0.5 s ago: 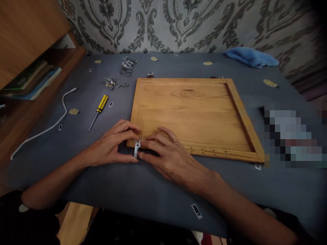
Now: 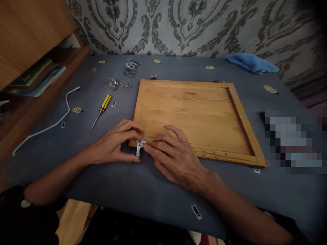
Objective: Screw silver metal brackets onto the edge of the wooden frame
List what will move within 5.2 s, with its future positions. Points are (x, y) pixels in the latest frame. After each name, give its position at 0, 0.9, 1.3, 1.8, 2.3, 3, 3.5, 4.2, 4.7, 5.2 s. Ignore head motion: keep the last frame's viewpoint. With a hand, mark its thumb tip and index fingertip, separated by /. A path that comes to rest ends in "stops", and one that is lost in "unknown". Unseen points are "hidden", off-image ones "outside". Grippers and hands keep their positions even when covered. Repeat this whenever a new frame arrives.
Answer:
right hand: (152, 154)/(142, 149) (155, 150)/(136, 135) (154, 150)/(136, 137) (157, 150)/(137, 135) (155, 149)/(134, 132) (156, 149)/(137, 135) (155, 150)/(136, 130) (155, 149)/(139, 127) (155, 150)/(138, 128) (157, 147)/(140, 130)

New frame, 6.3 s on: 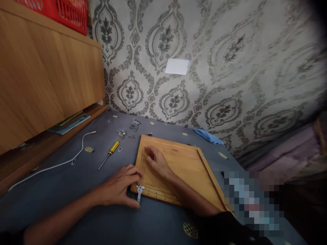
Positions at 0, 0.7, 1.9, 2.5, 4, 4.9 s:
right hand: (147, 157)/(143, 149) (134, 136)/(136, 134) (134, 137)/(136, 136) (135, 135)/(137, 134) (147, 155)/(147, 156) (151, 164)/(152, 168)

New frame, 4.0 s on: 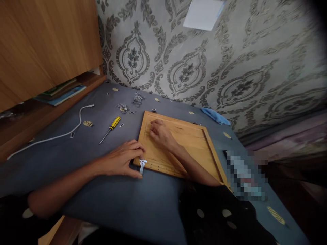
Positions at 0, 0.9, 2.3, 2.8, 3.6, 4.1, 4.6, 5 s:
right hand: (150, 131)/(150, 133) (155, 140)/(156, 144) (154, 155)/(156, 158) (145, 159)/(146, 161) (142, 159)/(145, 162) (149, 156)/(151, 162) (143, 163)/(144, 163) (143, 161)/(143, 163)

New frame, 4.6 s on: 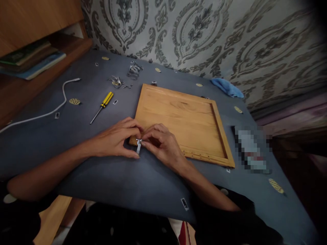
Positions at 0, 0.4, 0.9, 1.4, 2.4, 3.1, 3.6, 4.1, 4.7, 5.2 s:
yellow and black screwdriver: (103, 106) (103, 106) (103, 106) (103, 106) (103, 106) (103, 106) (102, 106) (129, 72) (172, 124) (165, 125)
right hand: (140, 142)/(142, 142) (140, 140)/(140, 142) (139, 141)/(141, 142) (141, 140)/(143, 139) (143, 138)/(142, 140) (139, 117)/(137, 120) (100, 96)/(106, 103) (129, 57)/(134, 57) (177, 113)/(182, 98) (168, 116)/(175, 100)

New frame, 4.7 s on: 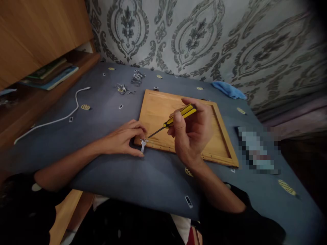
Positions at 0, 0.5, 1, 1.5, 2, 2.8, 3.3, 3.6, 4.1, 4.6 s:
yellow and black screwdriver: (171, 122) (165, 124) (164, 124) (162, 125) (152, 121) (154, 122) (164, 116) (158, 119) stops
right hand: (176, 113)/(179, 101) (168, 116)/(173, 103) (166, 117)/(170, 103) (160, 120)/(164, 105) (140, 120)/(152, 115) (149, 124)/(146, 118) (156, 111)/(164, 119) (148, 115)/(162, 122) (146, 118)/(160, 123) (147, 118)/(161, 124)

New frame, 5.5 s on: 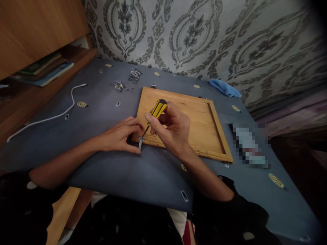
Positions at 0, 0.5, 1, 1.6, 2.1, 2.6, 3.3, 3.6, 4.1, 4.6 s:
right hand: (143, 115)/(156, 121) (141, 117)/(157, 120) (144, 115)/(147, 112) (145, 117)/(148, 117) (141, 117)/(154, 117) (144, 114)/(162, 120) (141, 117)/(156, 120) (140, 118)/(149, 116) (147, 122)/(155, 124) (144, 123)/(155, 128)

